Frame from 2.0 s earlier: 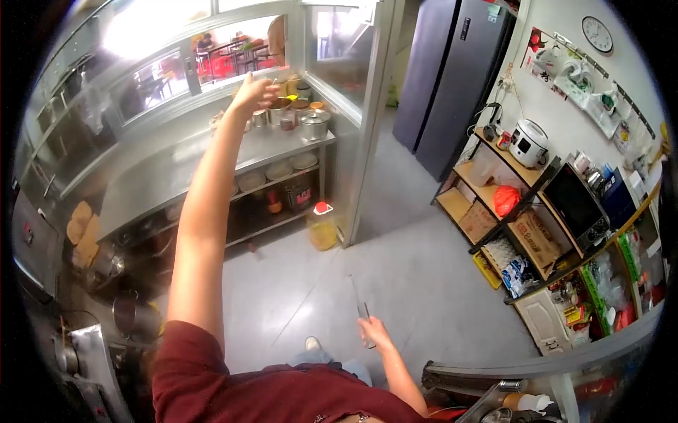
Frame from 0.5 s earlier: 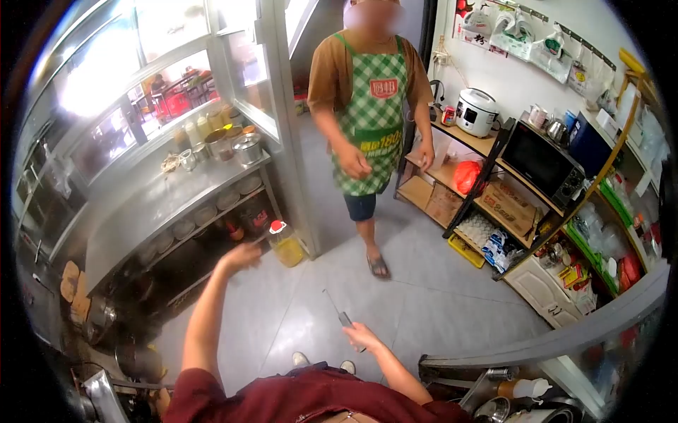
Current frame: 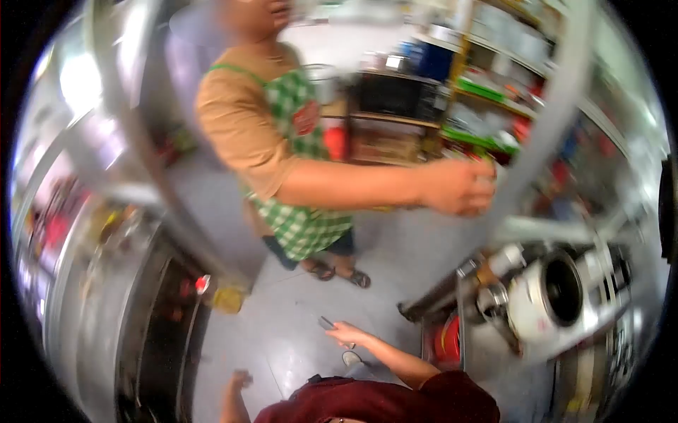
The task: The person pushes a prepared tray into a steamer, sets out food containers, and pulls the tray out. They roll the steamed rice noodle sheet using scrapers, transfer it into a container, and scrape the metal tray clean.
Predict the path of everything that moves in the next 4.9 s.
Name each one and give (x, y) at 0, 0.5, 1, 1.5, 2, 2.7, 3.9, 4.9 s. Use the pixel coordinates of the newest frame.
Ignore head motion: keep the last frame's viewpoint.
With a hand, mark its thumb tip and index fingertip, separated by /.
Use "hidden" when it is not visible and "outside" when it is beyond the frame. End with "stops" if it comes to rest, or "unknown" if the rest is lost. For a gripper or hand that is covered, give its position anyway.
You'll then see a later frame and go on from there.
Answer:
metal hook tool with flat handle: (326, 324) (355, 369) (400, 393) (403, 398) (415, 403) (401, 414) outside hidden
left hand: (248, 372)/(248, 370) (261, 364)/(263, 365) (307, 372)/(306, 373) (291, 398)/(292, 398) (297, 404)/(298, 405) (275, 403)/(278, 402) (503, 415)/(497, 416) (565, 362)/(562, 365)
right hand: (326, 333)/(333, 337) (350, 378)/(355, 382) (395, 401)/(397, 406) (401, 405)/(407, 410) (412, 410)/(413, 415) (395, 422)/outside outside unknown

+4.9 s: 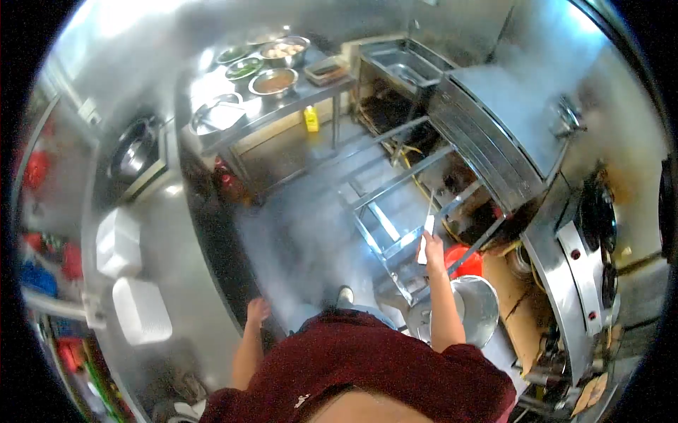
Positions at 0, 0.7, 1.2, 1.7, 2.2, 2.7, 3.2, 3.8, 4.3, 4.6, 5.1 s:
metal hook tool with flat handle: (429, 222) (404, 180) (425, 201) (461, 167) (464, 165) (472, 157) (464, 169) (446, 186) (436, 193) (435, 199) (428, 206)
large metal steamer tray: (466, 164) (466, 164) (466, 164) (466, 164) (466, 164) (467, 162) (467, 162) (462, 166) (455, 169) (454, 171) (452, 173)
left hand: (262, 300)/(267, 301) (244, 206)/(243, 213) (271, 192)/(271, 197) (295, 179)/(294, 186) (298, 176)/(296, 182) (294, 172)/(293, 180) (301, 177)/(299, 183) (296, 175)/(293, 182) (302, 176)/(299, 182) (301, 180)/(299, 185) (303, 182)/(299, 187)
right hand: (425, 232)/(421, 238) (405, 175)/(400, 180) (428, 195)/(425, 199) (459, 167)/(454, 175) (459, 165)/(455, 174) (470, 155)/(466, 164) (460, 169)/(456, 178) (441, 186)/(437, 196) (431, 194)/(426, 202) (428, 200)/(424, 209) (422, 207)/(419, 216)

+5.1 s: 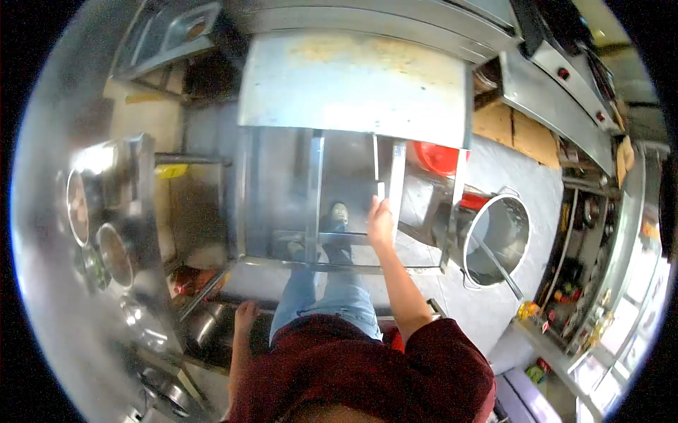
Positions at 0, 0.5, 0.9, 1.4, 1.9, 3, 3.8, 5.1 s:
metal hook tool with flat handle: (379, 186) (378, 208) (365, 221) (363, 226) (358, 211) (369, 243) (372, 263) (360, 257)
large metal steamer tray: (357, 87) (356, 97) (355, 105) (352, 105) (349, 109) (352, 118) (351, 130) (342, 131)
right hand: (375, 200)/(380, 208) (376, 224)/(382, 227) (366, 239)/(372, 242) (367, 241)/(373, 249) (362, 228)/(369, 235) (369, 258)/(377, 263) (373, 280)/(381, 282) (358, 268)/(363, 278)

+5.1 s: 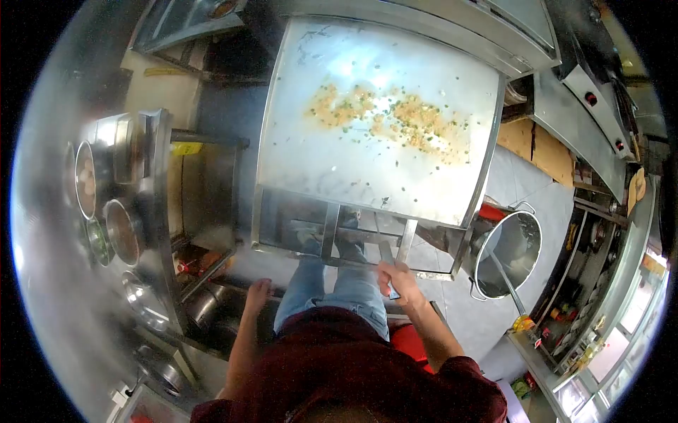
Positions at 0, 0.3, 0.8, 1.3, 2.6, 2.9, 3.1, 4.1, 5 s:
metal hook tool with flat handle: (385, 252) (405, 180) (401, 151) (417, 77) (271, 174) (160, 280) (151, 281) (137, 279) (144, 282)
large metal steamer tray: (379, 121) (390, 75) (396, 28) (397, 41) (368, 66) (368, 66) (368, 66) hidden hidden
left hand: (266, 280)/(270, 281) (267, 273)/(271, 272) (273, 271)/(277, 271) (270, 273)/(273, 273) (263, 299)/(267, 297) (264, 315)/(270, 312) (249, 326)/(253, 322) (174, 328)/(180, 321) (171, 328)/(174, 322)
right hand: (382, 263)/(385, 274) (404, 193)/(405, 206) (398, 162)/(397, 171) (416, 80)/(411, 93) (270, 185)/(275, 190) (162, 304)/(167, 297) (149, 302)/(149, 290) (146, 289)/(142, 283) (157, 307)/(160, 300)

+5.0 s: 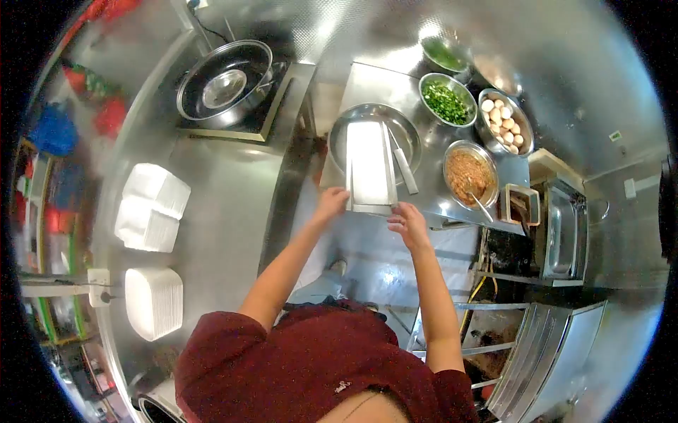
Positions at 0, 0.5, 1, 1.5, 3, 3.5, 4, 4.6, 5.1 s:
small steel bowl: (225, 89) (225, 89) (225, 89) (222, 84) (231, 162) stops
white oblong plate: (145, 304) (145, 304) (145, 304) (145, 304) (145, 304) (143, 304) (176, 356) (215, 351) (211, 349)
left hand: (348, 193)/(349, 193) (315, 191)/(319, 193) (206, 105)/(207, 108) (210, 93)/(211, 95) (199, 206)/(203, 204) (143, 340)/(146, 341) (208, 378)/(210, 374) (236, 364)/(238, 358) (220, 370)/(219, 371)
right hand: (403, 204)/(400, 203) (438, 280)/(433, 280) (436, 251)/(430, 252) (427, 228)/(424, 232) (251, 190)/(254, 193) (193, 218)/(195, 219) (221, 227)/(225, 229) (137, 283)/(145, 277) (137, 279)/(140, 277)

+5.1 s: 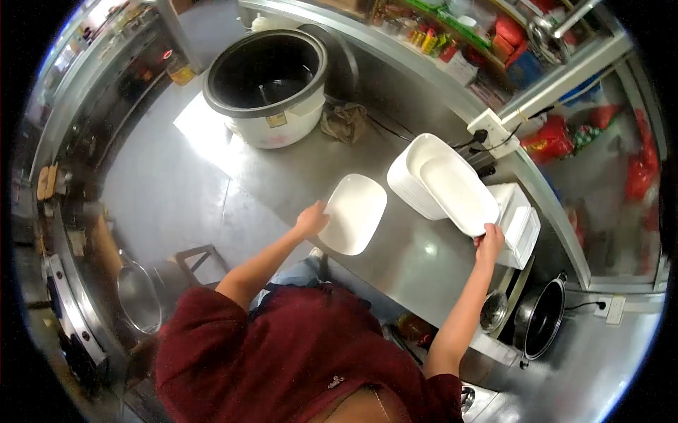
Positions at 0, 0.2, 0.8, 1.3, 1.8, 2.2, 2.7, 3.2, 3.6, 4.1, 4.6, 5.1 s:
white oblong plate: (353, 215) (354, 221) (360, 227) (361, 221) (353, 217) (353, 217) (353, 217) (353, 217) (353, 217) hidden hidden hidden
white oblong plate: (458, 194) (471, 254) (406, 258) (402, 253) (396, 249) (396, 249) (396, 249) (396, 249) (396, 249) hidden hidden hidden
white oblong plate: (432, 165) (432, 165) (432, 165) (432, 165) (437, 170) (455, 220) (434, 280) (441, 282) (441, 282) (441, 282) hidden hidden
left hand: (326, 214)/(324, 208) (325, 221)/(327, 212) (332, 226)/(333, 217) (334, 216)/(336, 207) (321, 195)/(318, 190) (309, 197)/(309, 196) (355, 205)/(353, 206) (378, 224)/(376, 224) (454, 331)/(450, 328) outside/(424, 421) outside outside
right hand: (488, 223)/(485, 223) (480, 294)/(479, 294) (388, 294)/(380, 295) (415, 272)/(419, 268) (464, 203)/(467, 212) (476, 261)/(471, 267) (414, 304)/(408, 306) (402, 323)/(396, 326) (394, 385)/(389, 383) (336, 421)/(333, 416) (324, 417)/(324, 411) (322, 417)/(323, 411)

